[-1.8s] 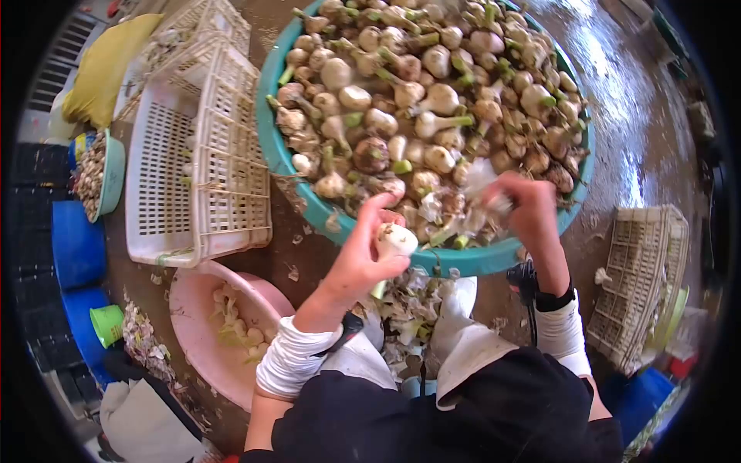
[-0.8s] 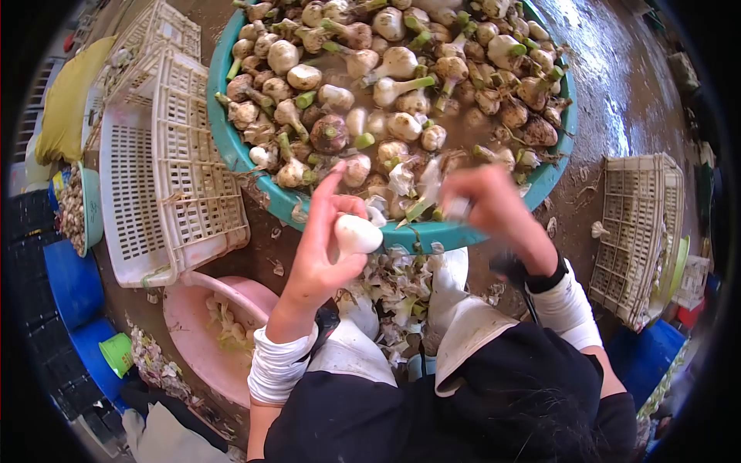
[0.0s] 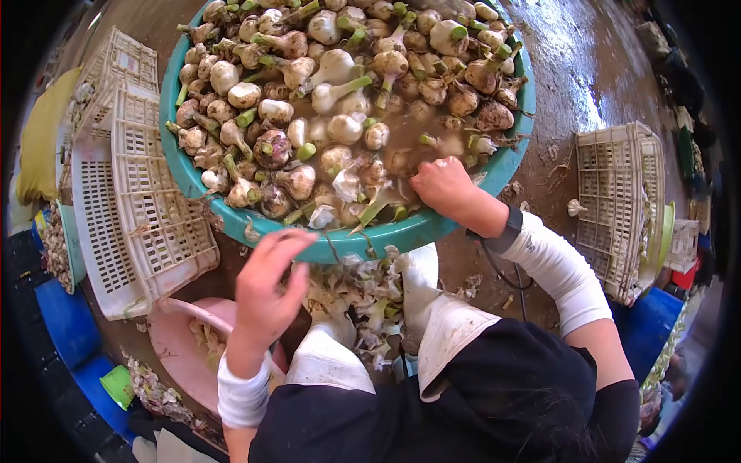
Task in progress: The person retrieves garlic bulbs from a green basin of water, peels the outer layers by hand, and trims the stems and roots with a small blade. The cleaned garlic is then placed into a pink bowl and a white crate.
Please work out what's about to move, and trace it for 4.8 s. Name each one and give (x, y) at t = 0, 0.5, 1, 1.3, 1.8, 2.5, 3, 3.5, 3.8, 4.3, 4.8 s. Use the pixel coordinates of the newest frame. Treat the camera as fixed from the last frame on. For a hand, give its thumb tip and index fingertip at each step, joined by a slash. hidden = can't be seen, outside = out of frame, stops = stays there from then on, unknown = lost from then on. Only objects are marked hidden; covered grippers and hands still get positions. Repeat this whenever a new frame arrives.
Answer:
white garlic bulb with green stem: hidden (340, 239) (334, 250) (318, 238) (322, 247) (328, 254) (323, 236) (322, 247) (325, 252) (230, 312) hidden
garlic bulb with thick green stem: (448, 146) (448, 146) (448, 146) (448, 146) (448, 146) (448, 146) (448, 146) (448, 146) (448, 146) (436, 170) (318, 253)
small blade: hidden (405, 214) (388, 229) (376, 238) hidden hidden (350, 256) (352, 238) (348, 261) (358, 238) (369, 216)
left hand: (297, 272)/(304, 243) (324, 226)/(330, 201) (346, 251)/(320, 220) (296, 223)/(314, 213) (318, 241)/(335, 233) (328, 269)/(330, 221) (312, 241)/(326, 207) (324, 273)/(321, 201) (327, 276)/(316, 203) (242, 332)/(202, 269) (335, 270)/(319, 221)
right hand: (431, 187)/(420, 186) (381, 228)/(392, 221) (355, 231)/(351, 227) (341, 250)/(346, 217) (357, 276)/(370, 245) (379, 201)/(389, 193) (370, 254)/(359, 242) (345, 258)/(350, 233) (358, 264)/(356, 250) (424, 210)/(421, 200) (358, 236)/(367, 235)

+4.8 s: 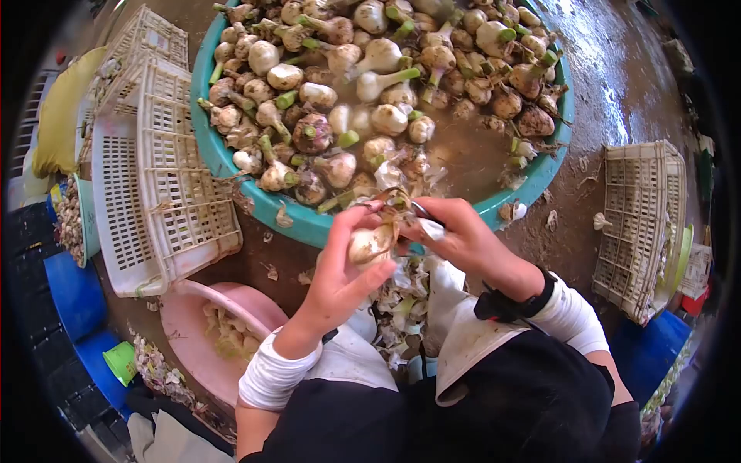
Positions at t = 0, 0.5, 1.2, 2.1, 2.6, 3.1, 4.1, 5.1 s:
garlic bulb with thick green stem: (370, 243) (352, 237) (360, 230) (336, 225) (464, 226) (599, 223) stops
small blade: (417, 210) (393, 234) hidden hidden hidden hidden hidden hidden
left hand: (380, 263)/(365, 210) (378, 253)/(346, 217) (344, 225)/(359, 205) (329, 224)/(325, 196) (415, 258)/(404, 203) (409, 215)/(403, 196) (383, 204)/(374, 178) (399, 248)/(404, 228)
right hand: (404, 230)/(413, 230) (406, 240)/(405, 250) (382, 256)/(382, 230) (456, 258)/(449, 247) (525, 220)/(520, 215) (623, 223)/(617, 224) (434, 218)/(415, 178) (435, 213)/(433, 202)

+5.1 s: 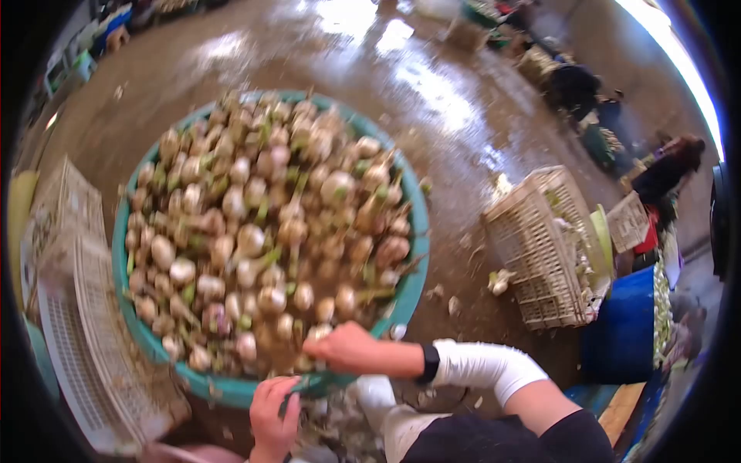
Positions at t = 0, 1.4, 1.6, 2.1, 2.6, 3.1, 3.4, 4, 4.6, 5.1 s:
round garlic bulb with green stem: (317, 338) (279, 395) (268, 394) (277, 396) (288, 403) (286, 403) (291, 408) (290, 406) (287, 404) (294, 405)
small blade: hidden (294, 353) hidden hidden hidden (310, 397) (307, 395) (301, 391) stops
left hand: (300, 397)/(298, 383) (289, 397)/(270, 380) (248, 384)/(276, 379) (285, 405)/(280, 382) (284, 399)/(287, 391) (291, 413)/(283, 383) (297, 417)/(277, 376) (306, 416)/(272, 366) (294, 418)/(259, 366) (294, 409)/(271, 373)
right hand: (325, 361)/(320, 354) (290, 390)/(292, 375) (287, 396)/(282, 375) (318, 374)/(321, 357) (317, 361)/(321, 355) (320, 407)/(313, 396) (321, 377)/(318, 372) (306, 404)/(301, 392) (329, 370)/(324, 366) (305, 411)/(302, 395)

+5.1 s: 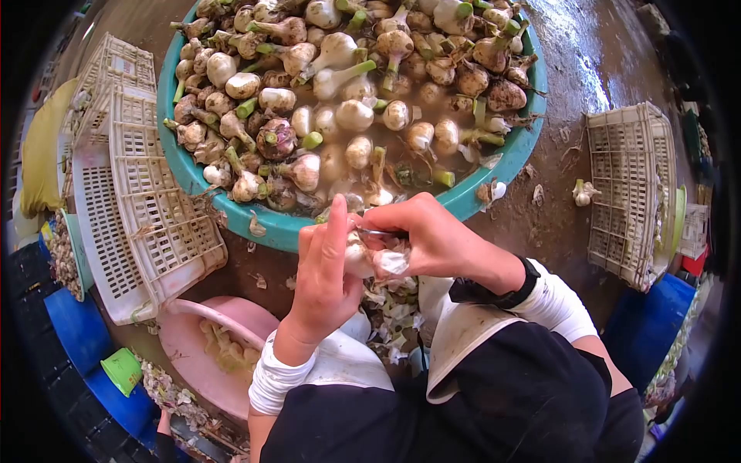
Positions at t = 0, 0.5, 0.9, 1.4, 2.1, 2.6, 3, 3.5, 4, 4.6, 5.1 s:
round garlic bulb with green stem: (359, 255) (364, 254) (118, 267) hidden hidden hidden hidden hidden hidden hidden hidden
garlic bulb with long stem: hidden hidden hidden (331, 241) (340, 241) (349, 242) (335, 237) (346, 239) (349, 239) (352, 258) (180, 290)
small blade: (377, 231) (404, 228) hidden hidden hidden hidden (380, 234) hidden hidden hidden hidden
left hand: (354, 261)/(341, 198) (353, 263)/(340, 201) (133, 311)/(136, 238) (338, 237)/(340, 210) (344, 251)/(330, 217) (355, 255)/(343, 229) (338, 236)/(338, 222) (347, 249)/(343, 218) (355, 260)/(358, 224) (359, 276)/(358, 236) (174, 292)/(189, 248)
right hand: (372, 266)/(374, 242) (389, 259)/(399, 243) (447, 166)/(422, 138) (367, 261)/(375, 232) (359, 244)/(364, 220) (412, 212)/(412, 200) (367, 263)/(372, 230) (377, 262)/(388, 244) (400, 230)/(397, 198) (368, 264)/(375, 241) (424, 176)/(435, 156)

